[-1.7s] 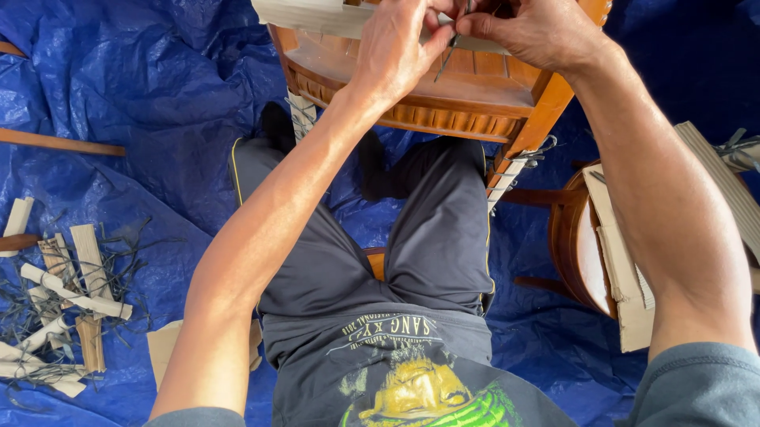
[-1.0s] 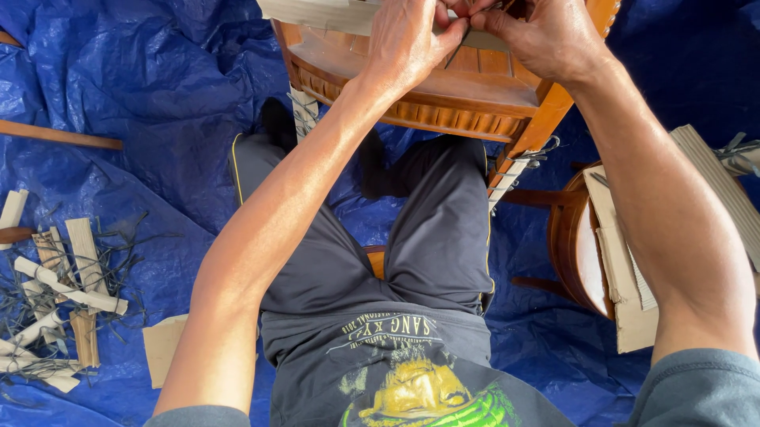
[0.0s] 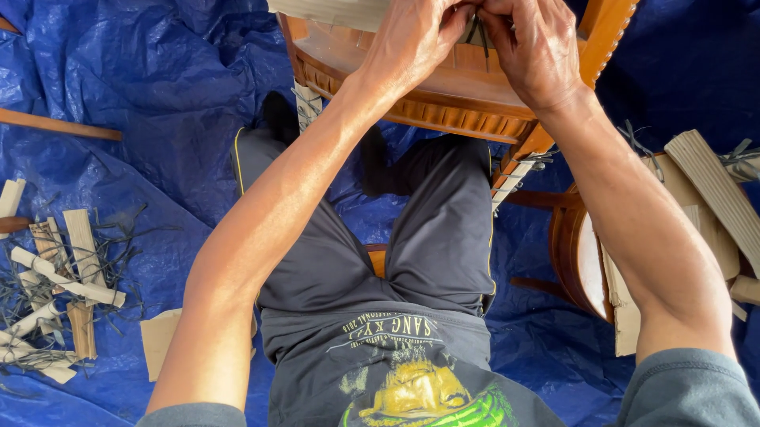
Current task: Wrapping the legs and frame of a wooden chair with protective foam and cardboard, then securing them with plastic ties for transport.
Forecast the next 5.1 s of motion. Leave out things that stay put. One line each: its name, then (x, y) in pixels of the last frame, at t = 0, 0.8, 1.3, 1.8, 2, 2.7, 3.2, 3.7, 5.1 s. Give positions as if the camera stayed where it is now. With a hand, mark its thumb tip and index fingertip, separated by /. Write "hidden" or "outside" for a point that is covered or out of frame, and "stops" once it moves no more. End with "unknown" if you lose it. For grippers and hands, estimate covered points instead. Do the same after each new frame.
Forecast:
dark plastic tie: (480, 21) (466, 38) stops
grey-black plastic tie: hidden hidden hidden hidden (628, 187) (629, 193) (632, 201) (475, 162) (411, 145)
right hand: (493, 20)/(495, 13) (505, 75)/(517, 64) (460, 223)/(461, 218) (624, 198)/(638, 198) (625, 190)/(641, 191) outside (709, 193)/(687, 203) (494, 148)/(488, 156) (420, 150)/(429, 142)

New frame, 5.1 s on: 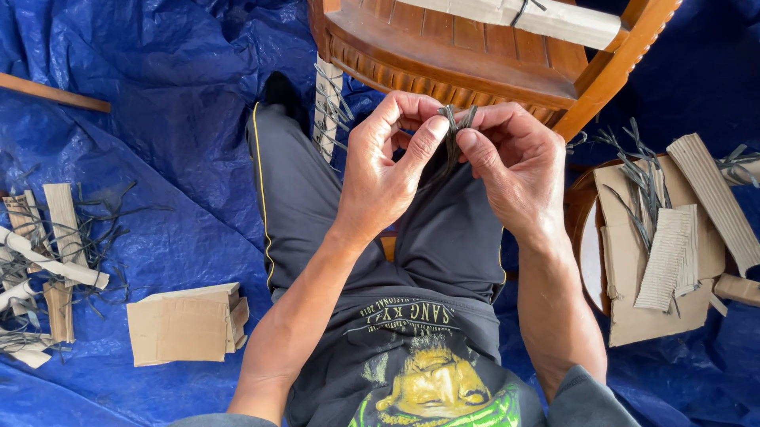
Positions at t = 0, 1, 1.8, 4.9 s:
grey-black plastic tie: (455, 128) (440, 121) (281, 99) (547, 64)
thin dark plastic tie: hidden hidden (696, 207) (712, 251)
left hand: (442, 124)/(441, 117) (345, 91)/(349, 90) (277, 81)/(276, 96) outside
right hand: (463, 134)/(471, 126) (569, 106)/(554, 115) outside (533, 81)/(529, 67)

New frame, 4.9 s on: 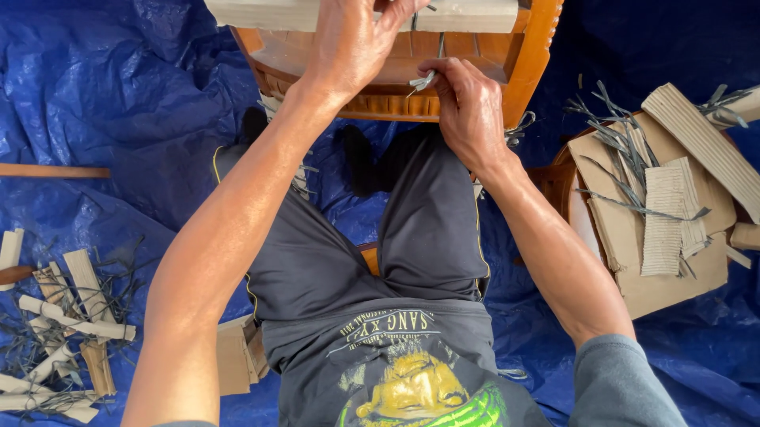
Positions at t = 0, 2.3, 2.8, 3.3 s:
grey-black plastic tie: (437, 59) (443, 34) (432, 20) (432, 17)
left hand: outside/(408, 2) (429, 7)/(439, 42) (401, 33)/(404, 43) (403, 50)/(402, 62)
right hand: (435, 77)/(425, 65) (459, 25)/(453, 23) unknown

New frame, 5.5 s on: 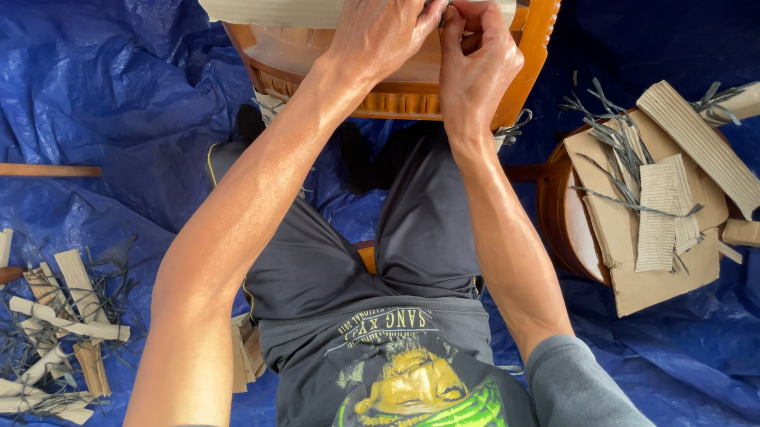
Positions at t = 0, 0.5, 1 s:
right hand: (452, 7)/(456, 6) (452, 8)/(454, 6) (454, 6)/(445, 27)

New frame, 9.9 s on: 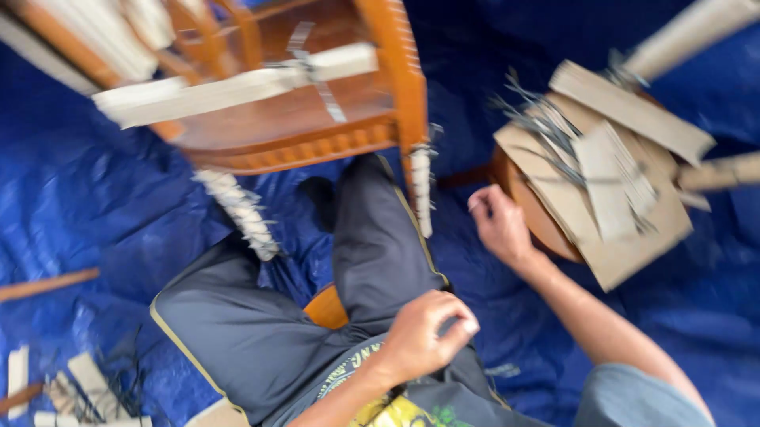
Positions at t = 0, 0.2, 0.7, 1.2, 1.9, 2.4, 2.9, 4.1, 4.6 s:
thin dark plastic tie: (594, 180) (594, 180) (607, 188) (632, 169) (348, 123) (348, 125) (352, 115) (341, 80) (318, 37)
left hand: (480, 339)/(475, 336) (447, 328)/(441, 326) (459, 327)/(452, 324) (417, 289)/(412, 290) (344, 71)/(341, 48) (346, 72)/(340, 48) (342, 43)/(349, 39) (346, 48)/(345, 41) (337, 76)/(338, 73)
right hand: (474, 202)/(477, 201) (567, 196)/(568, 196) (568, 197)/(572, 189) (612, 178)/(612, 181) (359, 95)/(350, 100) (362, 97)/(356, 96) (352, 67)/(350, 69) (366, 78)/(359, 90) outside

